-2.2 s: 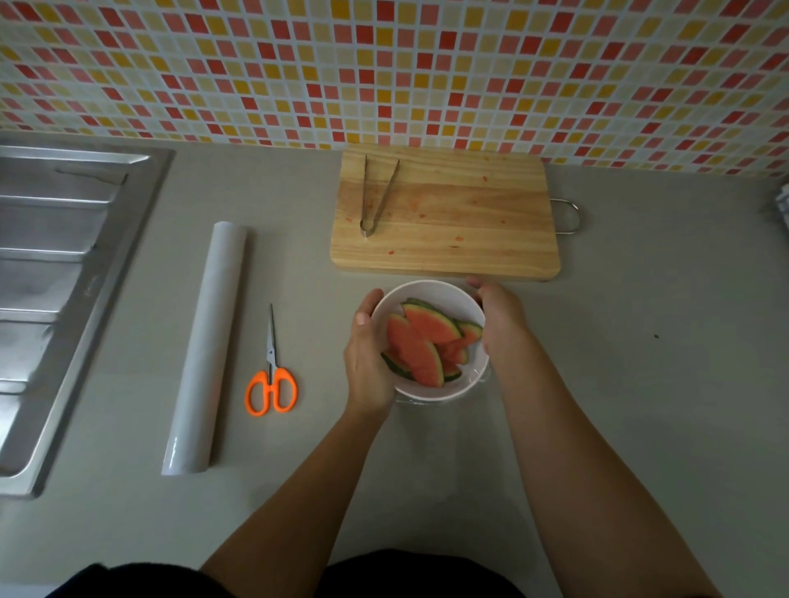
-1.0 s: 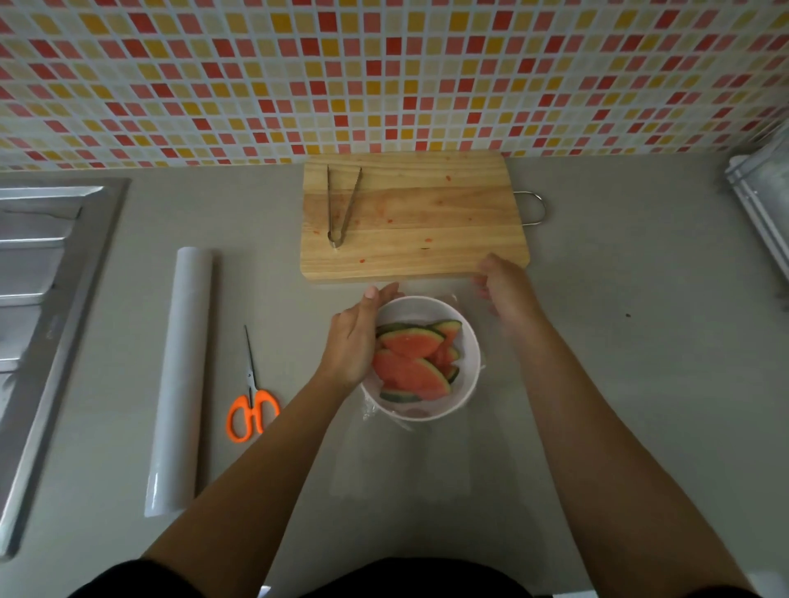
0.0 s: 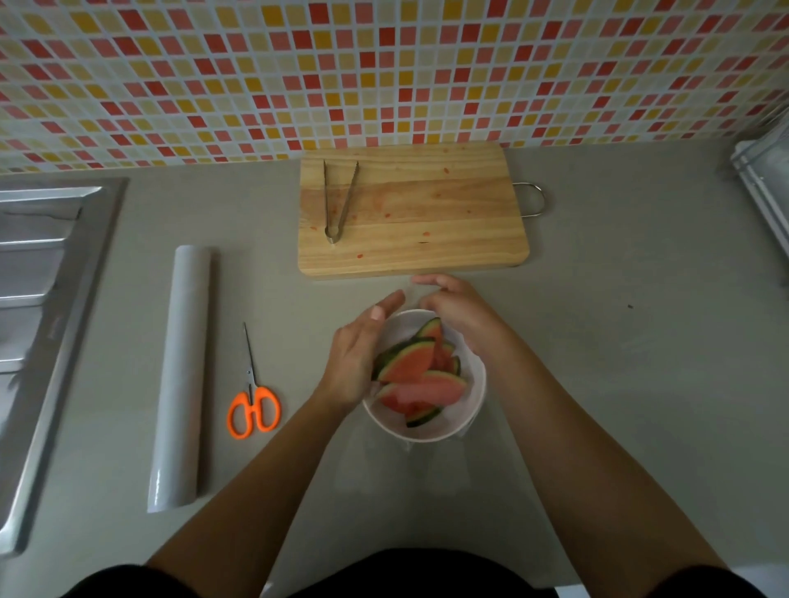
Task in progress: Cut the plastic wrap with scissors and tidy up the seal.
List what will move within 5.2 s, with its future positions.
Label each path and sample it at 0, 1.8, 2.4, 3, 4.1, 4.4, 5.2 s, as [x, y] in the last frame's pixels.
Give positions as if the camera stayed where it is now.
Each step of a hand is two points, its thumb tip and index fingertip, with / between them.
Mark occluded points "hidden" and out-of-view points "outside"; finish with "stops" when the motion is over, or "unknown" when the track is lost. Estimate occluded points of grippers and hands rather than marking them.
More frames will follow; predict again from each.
left hand: [370, 302]/[398, 295] [372, 311]/[409, 314] [386, 304]/[420, 315] [349, 298]/[399, 315] [351, 325]/[385, 316] [362, 332]/[388, 320] [359, 305]/[394, 320]
right hand: [422, 305]/[409, 278] [443, 315]/[444, 319] [449, 319]/[440, 301] [501, 293]/[480, 288] [528, 292]/[461, 323] [519, 290]/[452, 283] [437, 302]/[431, 316]

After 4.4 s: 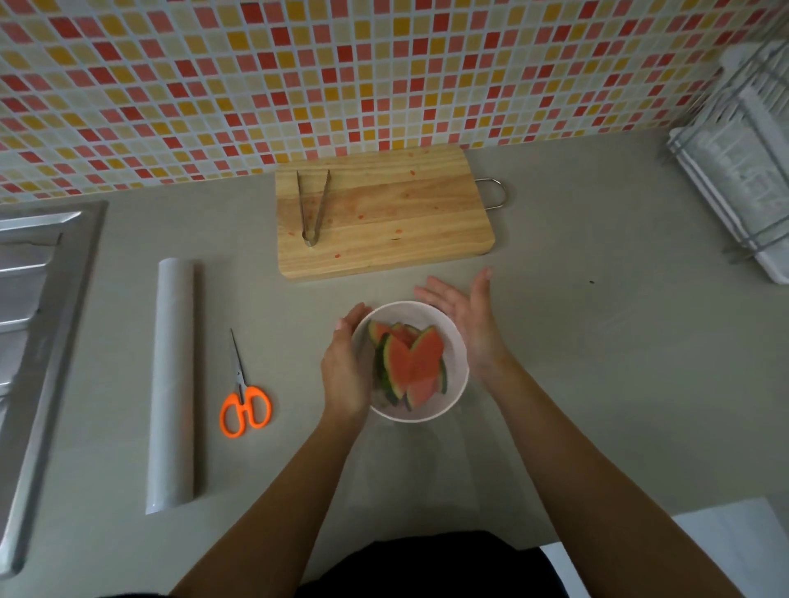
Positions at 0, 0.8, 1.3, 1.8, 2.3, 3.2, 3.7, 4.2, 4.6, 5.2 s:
left hand: [343, 322]/[367, 309] [339, 298]/[373, 310] [369, 305]/[373, 307] [370, 309]/[366, 313] [367, 303]/[371, 314] [365, 312]/[371, 303] [349, 325]/[331, 277] [303, 332]/[325, 314] [334, 333]/[359, 315] [321, 345]/[354, 324]
right hand: [483, 269]/[424, 271] [412, 289]/[407, 303] [407, 292]/[411, 307] [405, 300]/[411, 308] [399, 294]/[404, 311] [408, 293]/[413, 308] [417, 307]/[425, 258] [467, 266]/[432, 276] [456, 291]/[411, 291] [464, 296]/[415, 298]

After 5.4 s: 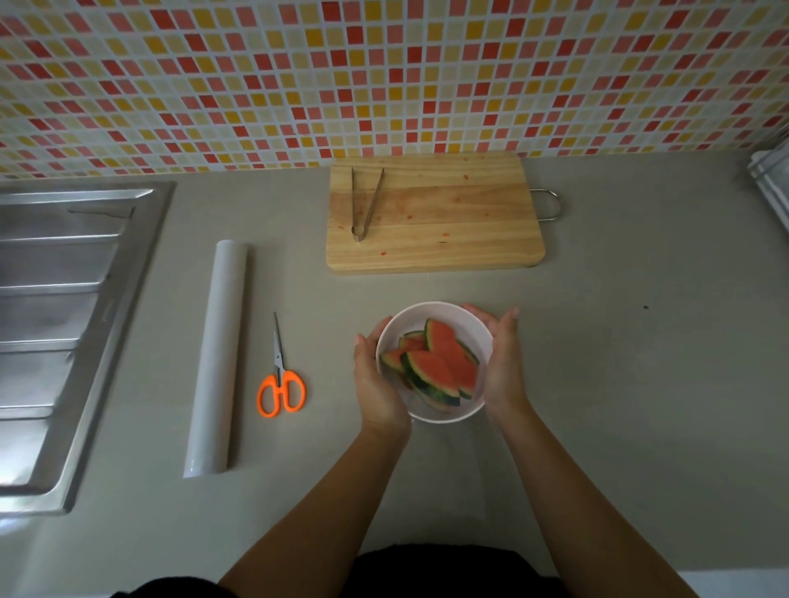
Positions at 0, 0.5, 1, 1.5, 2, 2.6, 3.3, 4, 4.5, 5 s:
plastic-wrapped bowl of watermelon slices: [435, 363] [435, 363] [438, 353] [445, 346] [446, 347] [447, 348] [445, 350] [423, 354] [421, 327] [418, 324]
left hand: [365, 335]/[405, 319] [387, 293]/[418, 291] [358, 323]/[379, 307] [330, 331]/[351, 314] [390, 280]/[436, 294] [400, 268]/[437, 309] [386, 262]/[410, 316] [347, 332]/[395, 330] [346, 312]/[366, 296] [338, 305]/[375, 295]
right hand: [512, 305]/[455, 306] [514, 305]/[455, 306] [571, 303]/[543, 285] [537, 310]/[513, 286] [515, 289]/[458, 293] [516, 298]/[463, 298] [522, 308]/[464, 305] [468, 283]/[442, 288] [488, 309]/[461, 311] [490, 310]/[442, 309]

